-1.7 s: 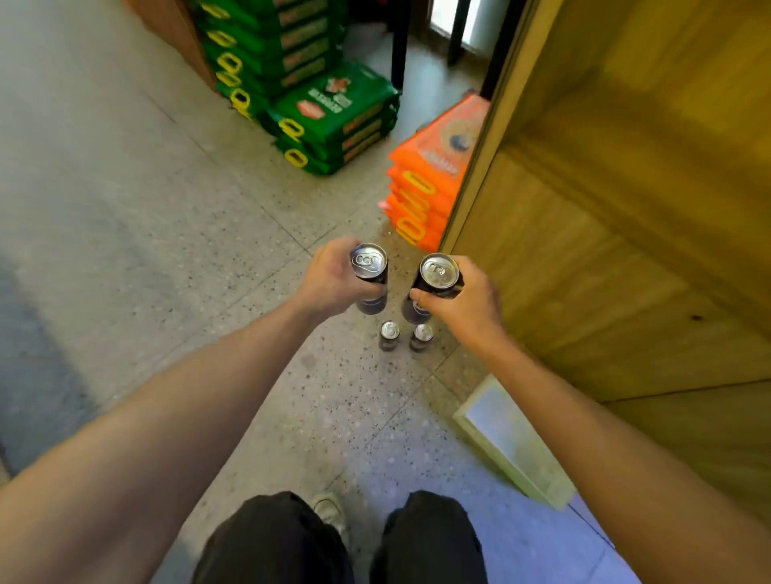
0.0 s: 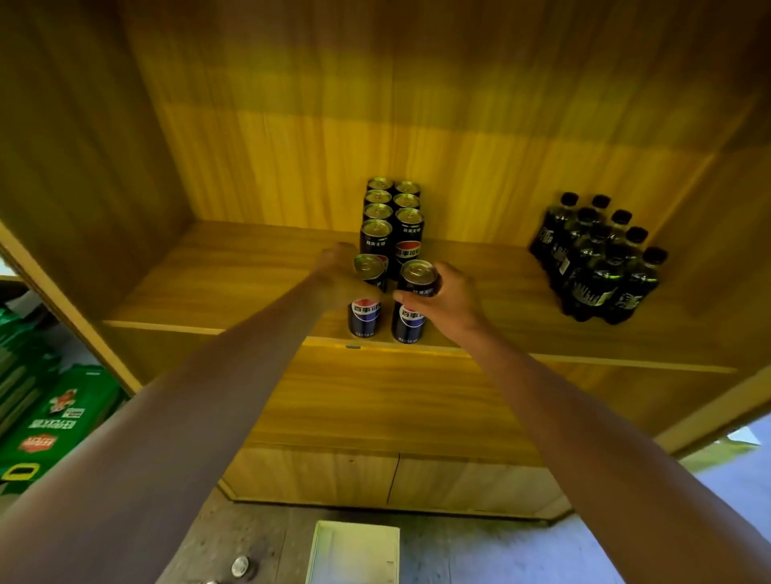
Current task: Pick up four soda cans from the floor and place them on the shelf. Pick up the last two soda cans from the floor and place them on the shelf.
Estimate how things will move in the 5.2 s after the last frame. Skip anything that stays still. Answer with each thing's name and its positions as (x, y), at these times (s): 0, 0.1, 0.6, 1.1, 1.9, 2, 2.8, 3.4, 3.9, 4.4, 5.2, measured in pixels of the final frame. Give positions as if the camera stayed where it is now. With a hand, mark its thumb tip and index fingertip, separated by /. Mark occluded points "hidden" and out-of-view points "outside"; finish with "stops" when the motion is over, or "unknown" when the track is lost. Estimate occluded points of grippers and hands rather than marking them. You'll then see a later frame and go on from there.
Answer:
black Pepsi can: (367, 295) (368, 293) (369, 288) (370, 276) (370, 269) stops
black Pepsi can: (413, 300) (411, 297) (407, 293) (406, 265) (407, 256) stops
black Pepsi can: outside outside outside outside outside outside outside outside outside outside (185, 525)
black Pepsi can: (243, 567) (243, 567) (243, 567) (243, 567) (243, 567) (243, 567) (243, 567) (243, 567) (243, 567) (242, 569) (218, 521)
left hand: (378, 296)/(362, 271) (381, 295)/(368, 269) (381, 296)/(356, 274) (383, 284)/(360, 263) (370, 283)/(343, 257) (357, 291)/(340, 261) (203, 400)/(200, 353) outside outside outside (193, 538)/(180, 516)
right hand: (394, 296)/(414, 275) (392, 293)/(412, 272) (394, 304)/(415, 290) (395, 275)/(408, 262) (405, 272)/(424, 260) (411, 277)/(432, 260) (245, 373)/(273, 326) (93, 554)/(109, 519) (229, 571)/(237, 546) (240, 583)/(246, 553) (204, 540)/(220, 505)

